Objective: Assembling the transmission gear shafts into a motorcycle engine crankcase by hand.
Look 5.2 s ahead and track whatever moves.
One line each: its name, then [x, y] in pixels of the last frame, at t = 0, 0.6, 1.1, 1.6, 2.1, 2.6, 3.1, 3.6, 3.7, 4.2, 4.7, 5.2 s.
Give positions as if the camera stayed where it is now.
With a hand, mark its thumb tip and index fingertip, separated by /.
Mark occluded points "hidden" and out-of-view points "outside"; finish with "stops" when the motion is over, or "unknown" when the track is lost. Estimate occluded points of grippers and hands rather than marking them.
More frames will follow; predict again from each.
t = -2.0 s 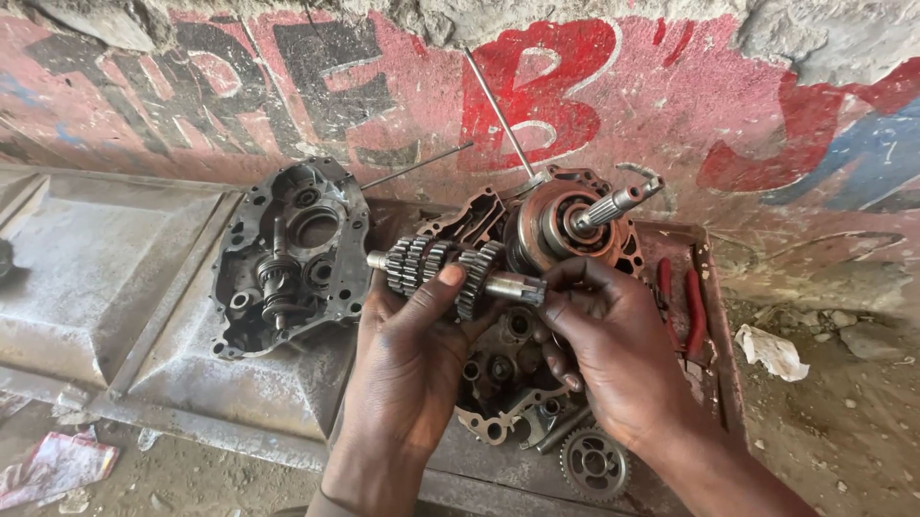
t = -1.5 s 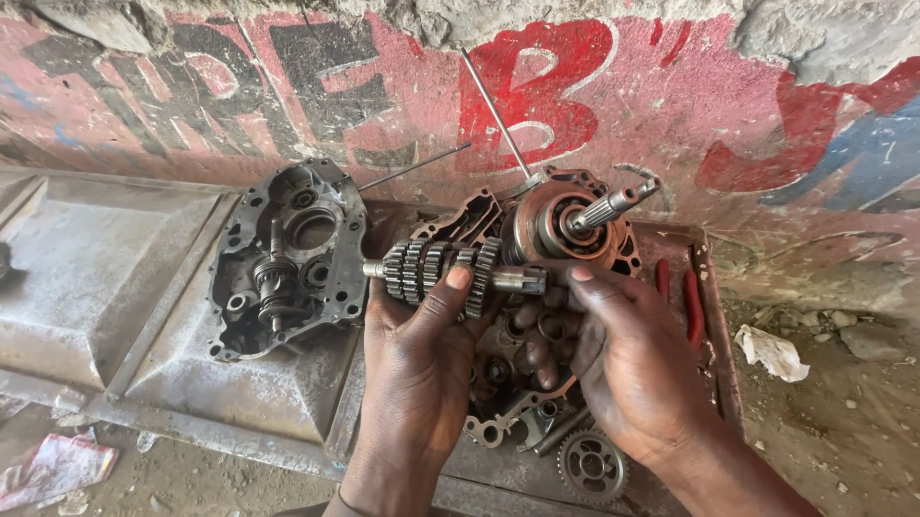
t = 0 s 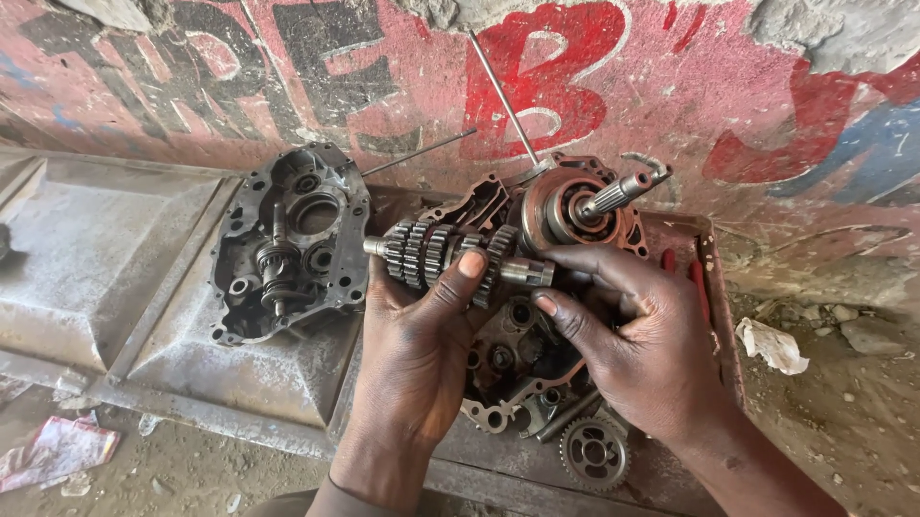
short transmission shaft with gear cluster: [457, 260] [449, 264] [444, 265] [453, 271] [465, 278] [475, 278] [481, 280] [480, 279] [479, 279] [493, 271] [480, 279] [516, 297]
thin metal washer: hidden hidden hidden hidden hidden hidden hidden hidden hidden hidden [633, 327] [612, 323]
left hand: [476, 260]/[430, 216] [450, 249]/[433, 214] [452, 251]/[430, 224] [469, 256]/[434, 222] [483, 264]/[447, 227] [491, 262]/[468, 225] [491, 265]/[468, 253] [474, 259]/[463, 242] [474, 258]/[463, 248] [501, 260]/[513, 250] [472, 264]/[489, 246] [549, 305]/[508, 271]
right hand: [539, 302]/[538, 255] [531, 307]/[540, 268] [522, 319]/[530, 275] [514, 315]/[518, 276] [519, 318]/[523, 286] [516, 312]/[525, 285] [518, 317]/[528, 287] [516, 313]/[528, 280] [516, 319]/[529, 286] [539, 307]/[547, 267] [673, 222]/[604, 234] [703, 224]/[608, 220]

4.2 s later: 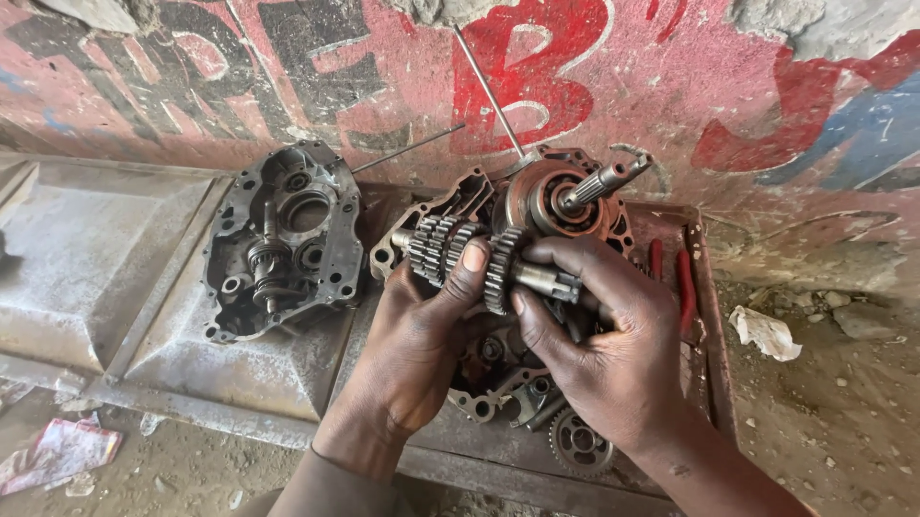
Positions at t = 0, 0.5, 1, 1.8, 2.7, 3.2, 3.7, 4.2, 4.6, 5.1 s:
short transmission shaft with gear cluster: [474, 261] [463, 269] [497, 287] [544, 313] [553, 309] [557, 314] [552, 315] [546, 312] [505, 284] [500, 280]
thin metal washer: hidden [612, 314] [591, 310] hidden [617, 295] [624, 311] [620, 309] [615, 306] [552, 264] [545, 269]
left hand: [481, 250]/[494, 241] [452, 255]/[472, 238] [527, 293]/[490, 262] [552, 300]/[562, 301] [538, 298]/[573, 289] [540, 300]/[574, 294] [544, 303]/[565, 289] [530, 299]/[568, 294] [480, 273]/[528, 267] [480, 276]/[511, 261]
right hand: [520, 296]/[527, 256] [650, 210]/[584, 223] [676, 211]/[586, 209] [594, 302]/[542, 202] [639, 298]/[638, 192] [586, 265]/[591, 217] [579, 260]/[578, 226] [664, 215]/[626, 200] [543, 298]/[545, 234] [547, 288]/[543, 254]

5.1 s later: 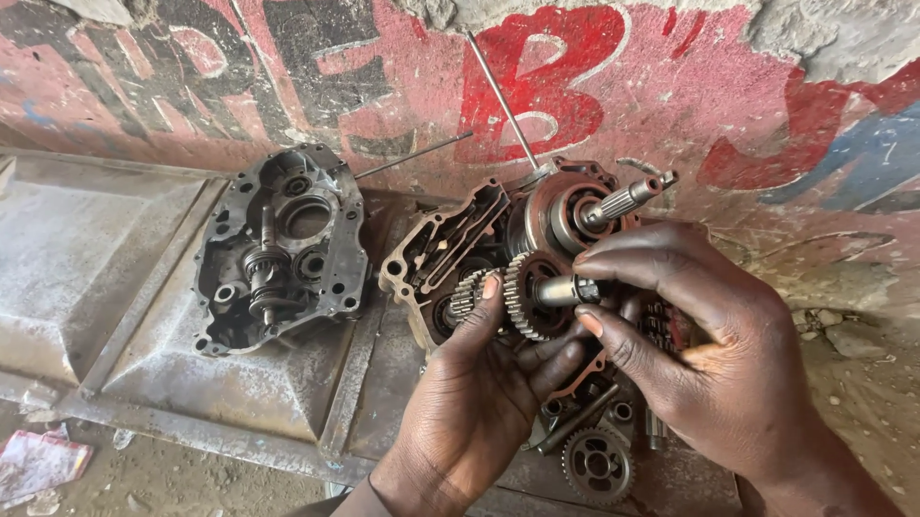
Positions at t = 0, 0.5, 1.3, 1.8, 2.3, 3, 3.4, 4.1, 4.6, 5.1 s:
short transmission shaft with gear cluster: [517, 296] [530, 307] [539, 302] [522, 300] [524, 300] [511, 292] [497, 286] [504, 289] [526, 307] [529, 297]
thin metal washer: [578, 289] [561, 308] hidden hidden hidden hidden hidden hidden hidden hidden
left hand: [498, 292]/[528, 276] [514, 296]/[540, 268] [553, 324]/[561, 280] [558, 332]/[521, 281] [567, 351]/[512, 259] [531, 313]/[516, 271] [525, 305]/[482, 256] [546, 317]/[485, 250] [508, 351]/[527, 257] [501, 364]/[525, 226]
right hand: [580, 309]/[576, 273] [575, 334]/[572, 295] [603, 322]/[606, 291] [585, 330]/[593, 300] [583, 333]/[594, 298] [567, 325]/[572, 285] [564, 332]/[553, 273] [559, 314]/[548, 280] [583, 353]/[517, 261] [576, 290]/[539, 269]

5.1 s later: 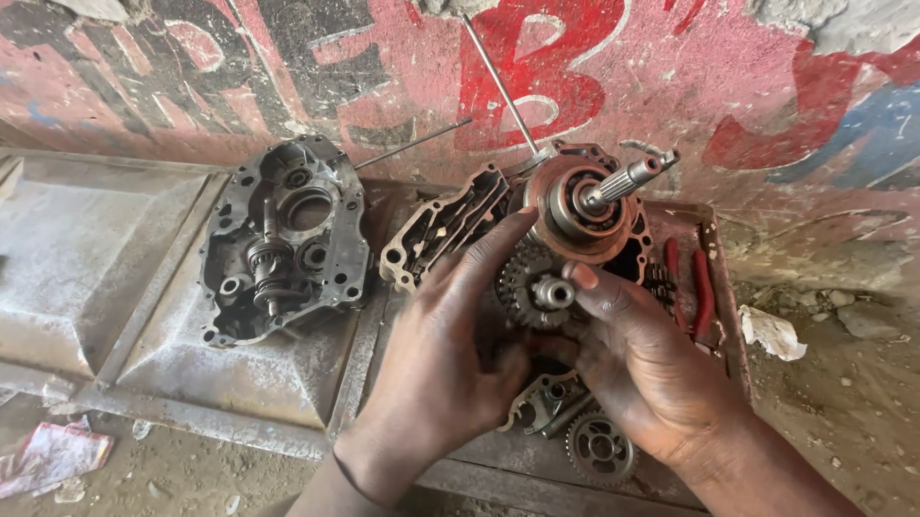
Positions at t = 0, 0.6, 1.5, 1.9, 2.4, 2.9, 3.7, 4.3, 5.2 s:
short transmission shaft with gear cluster: [532, 284] [483, 289] [476, 291] [480, 290] [479, 297] [475, 298] [482, 300] [473, 273] [466, 246]
crankcase half with crankshaft: [522, 283] [521, 286] [524, 284] [527, 283] [523, 281] [523, 283] [522, 268] [508, 238] [510, 231]
left hand: [504, 351]/[525, 213] [358, 256]/[409, 268] [405, 263]/[431, 268] [429, 306]/[404, 243] [441, 263]/[384, 284] [456, 258]/[471, 252] [454, 257]/[451, 223] [448, 221]/[441, 197] [440, 194]/[441, 185]
right hand: [580, 277]/[543, 257] [535, 275]/[513, 265] [517, 275]/[493, 270] [514, 269]/[486, 274] [529, 267]/[488, 273] [517, 279]/[481, 282] [517, 279]/[471, 274] [515, 249]/[455, 239] [498, 234]/[464, 228]

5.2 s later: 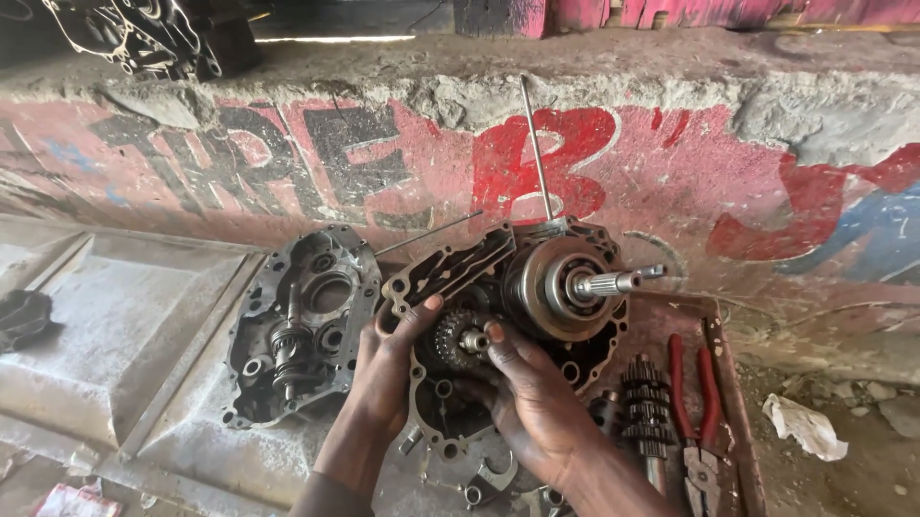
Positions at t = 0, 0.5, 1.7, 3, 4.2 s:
short transmission shaft with gear cluster: [463, 339] [465, 339] [441, 393] [427, 394] [435, 392]
long splined transmission shaft with gears: [648, 427] [648, 427] [648, 427] [640, 439] [544, 443]
left hand: [436, 298]/[441, 283] [394, 289]/[436, 286] [427, 386]/[437, 331] [421, 409]/[408, 318] [410, 451]/[403, 322]
right hand: [492, 330]/[463, 321] [501, 329]/[477, 325] [512, 398]/[493, 356] [620, 460]/[631, 341] [564, 447]/[536, 335]

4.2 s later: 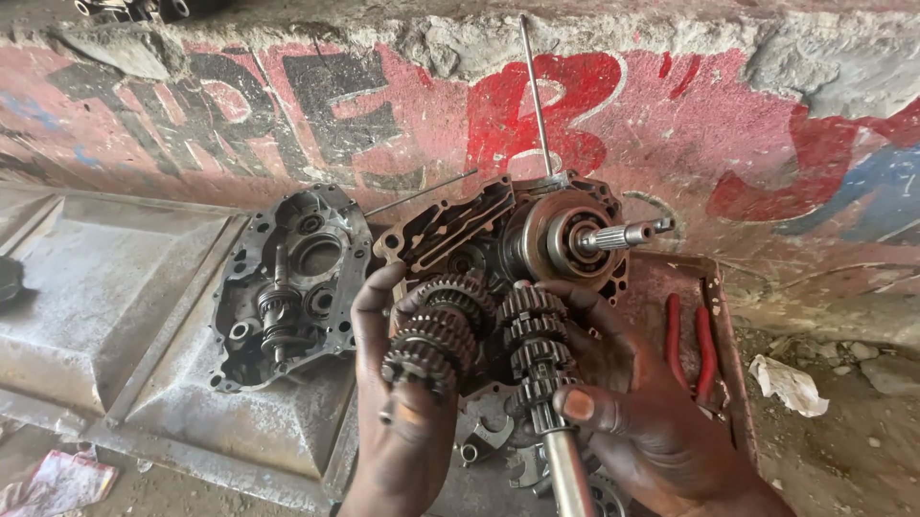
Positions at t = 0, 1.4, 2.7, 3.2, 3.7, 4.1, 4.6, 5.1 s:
short transmission shaft with gear cluster: [431, 342] [415, 343] [484, 341] [485, 339] [470, 337] [479, 323] [486, 314] [488, 318]
long splined transmission shaft with gears: [548, 391] [535, 386] [574, 369] [558, 332] [543, 318] [548, 291] [543, 276] [541, 270]
left hand: [406, 398]/[397, 272] [431, 412]/[382, 271] [537, 421]/[481, 280] [524, 371]/[492, 301] [516, 362]/[464, 291] [505, 341]/[458, 300] [491, 314]/[460, 284] [503, 302]/[461, 288]
right hand: [566, 397]/[537, 288] [565, 397]/[523, 289] [589, 315]/[570, 320] [588, 332]/[556, 307] [558, 324]/[535, 313] [565, 292]/[531, 270] [559, 260]/[513, 264] [555, 270]/[519, 265]

